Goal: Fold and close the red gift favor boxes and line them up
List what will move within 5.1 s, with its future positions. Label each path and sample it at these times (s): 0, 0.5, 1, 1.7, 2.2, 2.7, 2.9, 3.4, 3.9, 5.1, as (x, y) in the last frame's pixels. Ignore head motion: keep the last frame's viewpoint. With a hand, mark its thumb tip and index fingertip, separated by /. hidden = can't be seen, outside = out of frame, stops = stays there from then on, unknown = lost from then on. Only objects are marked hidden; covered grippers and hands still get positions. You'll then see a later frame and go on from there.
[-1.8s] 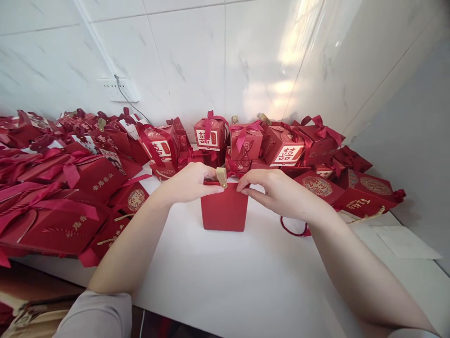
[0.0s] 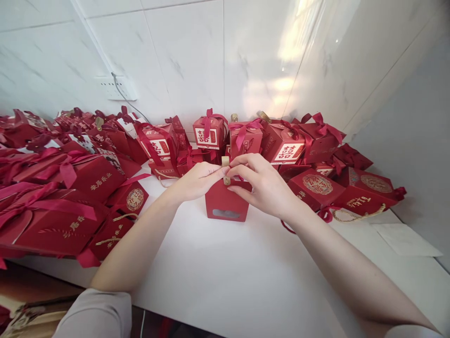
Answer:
red window gift box with gold strap: (227, 199) (227, 199) (228, 200) (229, 200) (232, 202) (233, 202) (232, 202) (233, 202) (233, 202) (217, 203)
left hand: (230, 168)/(224, 186) (229, 178)/(226, 186) (224, 184)/(223, 187) (230, 182)/(227, 185) (232, 186)/(230, 189) (232, 187)/(229, 189) (232, 187)/(234, 187) (231, 189)/(227, 192) (230, 185)/(227, 190) (206, 196)/(209, 191)
right hand: (235, 184)/(229, 180) (235, 181)/(229, 181) (239, 181)/(231, 180) (238, 179)/(235, 176) (236, 179)/(239, 184) (236, 174)/(238, 184) (237, 170)/(230, 174) (238, 171)/(235, 181) (240, 175)/(242, 182) (237, 199)/(237, 199)

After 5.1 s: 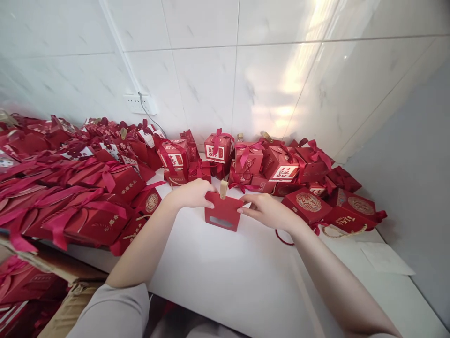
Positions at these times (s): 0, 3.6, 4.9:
left hand: (215, 205)/(217, 200) (126, 254)/(131, 246) unknown
right hand: (239, 209)/(240, 209) (225, 257)/(223, 263) unknown

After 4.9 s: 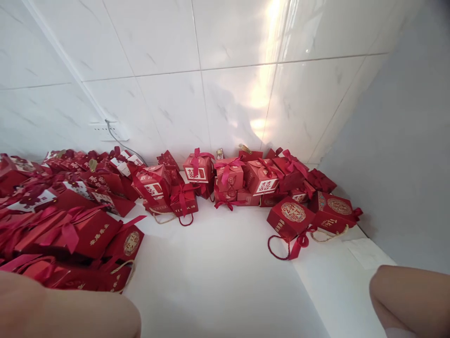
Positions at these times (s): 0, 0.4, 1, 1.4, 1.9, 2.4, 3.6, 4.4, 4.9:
red window gift box with gold strap: (250, 156) (250, 156) (249, 136) (238, 189) (223, 220) (223, 222) (226, 219) (225, 221) (224, 222)

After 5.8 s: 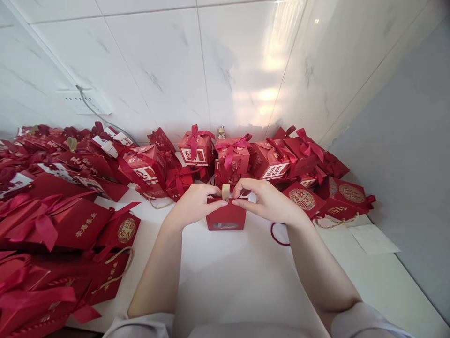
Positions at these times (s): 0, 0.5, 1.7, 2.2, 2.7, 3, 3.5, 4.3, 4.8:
left hand: (227, 203)/(228, 202) (225, 198)/(227, 198) (224, 196)/(227, 197) (224, 189)/(225, 197) (228, 202)/(229, 200) (227, 199)/(225, 203) (229, 198)/(222, 205) (227, 199)/(229, 193) (228, 196)/(229, 196)
right hand: (237, 201)/(236, 201) (234, 196)/(225, 195) (234, 195)/(223, 197) (236, 196)/(223, 197) (239, 191)/(236, 186) (236, 196)/(230, 199) (230, 194)/(234, 199) (234, 185)/(232, 191) (234, 189)/(223, 184)

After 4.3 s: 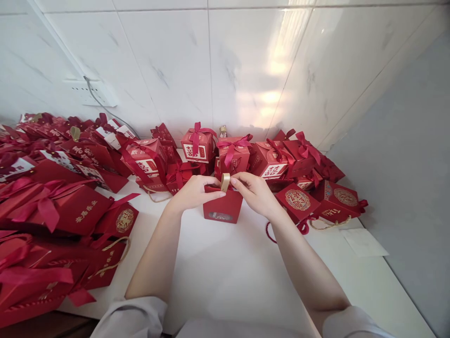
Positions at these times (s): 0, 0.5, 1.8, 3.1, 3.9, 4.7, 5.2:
red window gift box with gold strap: (223, 204) (223, 203) (227, 201) (223, 200) (200, 198) stops
left hand: (225, 193)/(228, 189) (226, 191)/(227, 192) (227, 192)/(226, 195) (211, 204)/(213, 194) (184, 203)/(193, 198) (189, 205)/(192, 199) (184, 203)/(189, 202)
right hand: (233, 180)/(231, 187) (233, 184)/(222, 179) (230, 184)/(229, 186) (226, 216)/(228, 195) (228, 226)/(223, 216) (222, 232)/(220, 218) (224, 227)/(220, 219)

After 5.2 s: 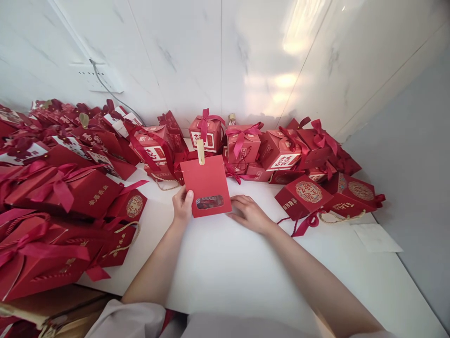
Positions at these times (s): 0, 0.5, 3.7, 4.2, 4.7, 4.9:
red window gift box with gold strap: (206, 187) (203, 181) (212, 195) (208, 202) (222, 156) (232, 140)
left hand: (191, 190)/(195, 189) (200, 194)/(200, 188) (195, 189)/(201, 199) (196, 187)/(201, 190) (184, 147)/(196, 140) (200, 145)/(213, 137)

